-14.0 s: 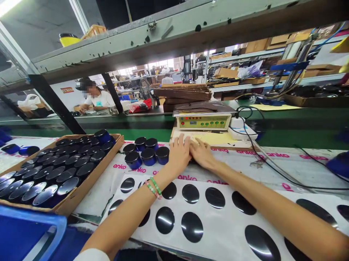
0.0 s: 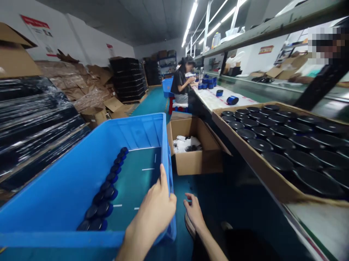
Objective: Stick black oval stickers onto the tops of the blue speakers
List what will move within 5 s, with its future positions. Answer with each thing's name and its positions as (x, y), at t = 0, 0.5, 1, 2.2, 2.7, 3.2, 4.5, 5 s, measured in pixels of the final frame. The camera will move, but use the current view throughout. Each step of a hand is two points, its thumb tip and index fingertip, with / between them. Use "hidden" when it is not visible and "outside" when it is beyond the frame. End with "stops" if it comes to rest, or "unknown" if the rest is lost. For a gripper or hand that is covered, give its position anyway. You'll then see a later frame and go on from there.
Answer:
large blue plastic crate: (101, 181) (133, 184) (115, 208) hidden hidden hidden hidden hidden
left hand: (169, 192)/(165, 171) (169, 221)/(159, 189) outside/(131, 228) unknown
right hand: (185, 197)/(186, 195) (224, 247)/(222, 238) outside unknown

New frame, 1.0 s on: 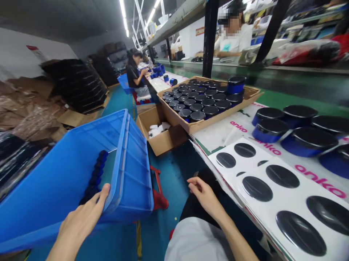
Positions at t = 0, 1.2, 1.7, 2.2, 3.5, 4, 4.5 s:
white sheet of black oval stickers: (292, 203) (292, 203) (292, 203) (292, 203) (292, 203) (292, 203) outside

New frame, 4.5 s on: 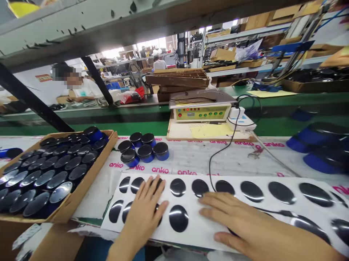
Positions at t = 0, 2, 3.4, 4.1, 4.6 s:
blue speaker with black top: (161, 151) (166, 154) (192, 202) (194, 198) (157, 122)
black oval sticker: (178, 218) hidden (190, 192) (194, 193) (175, 163)
black oval sticker: (215, 226) (215, 226) (215, 226) (215, 226) (222, 223)
white sheet of black oval stickers: (213, 214) (194, 209) stops
left hand: (163, 202)/(166, 182) (171, 162)/(164, 147) (203, 215)/(192, 185) (202, 215)/(200, 186) (164, 123)/(160, 118)

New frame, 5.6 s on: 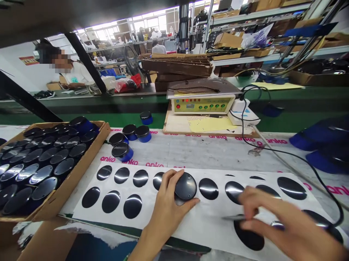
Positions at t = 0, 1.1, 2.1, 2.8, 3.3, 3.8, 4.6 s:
blue speaker with black top: (185, 188) (187, 191) (189, 189) (149, 112) (147, 117) stops
blue speaker with black top: (143, 133) (143, 133) (143, 133) (143, 133) (199, 201) (203, 196) (202, 196)
black oval sticker: (234, 217) (187, 188) (190, 186) (160, 136) (147, 114) stops
black oval sticker: (235, 192) (235, 192) (235, 192) (234, 190) (236, 190) (268, 209) (203, 192)
left hand: (191, 196)/(183, 170) (197, 206)/(184, 169) (195, 203)/(196, 177) (158, 116)/(154, 110) (201, 205)/(204, 176) (210, 211)/(190, 168) (211, 210)/(194, 170)
right hand: (236, 213)/(244, 219) (197, 181)/(201, 187) (205, 179)/(208, 184) (233, 189)/(229, 179) (233, 189)/(233, 184) (261, 210)/(269, 203) (211, 185)/(215, 197)

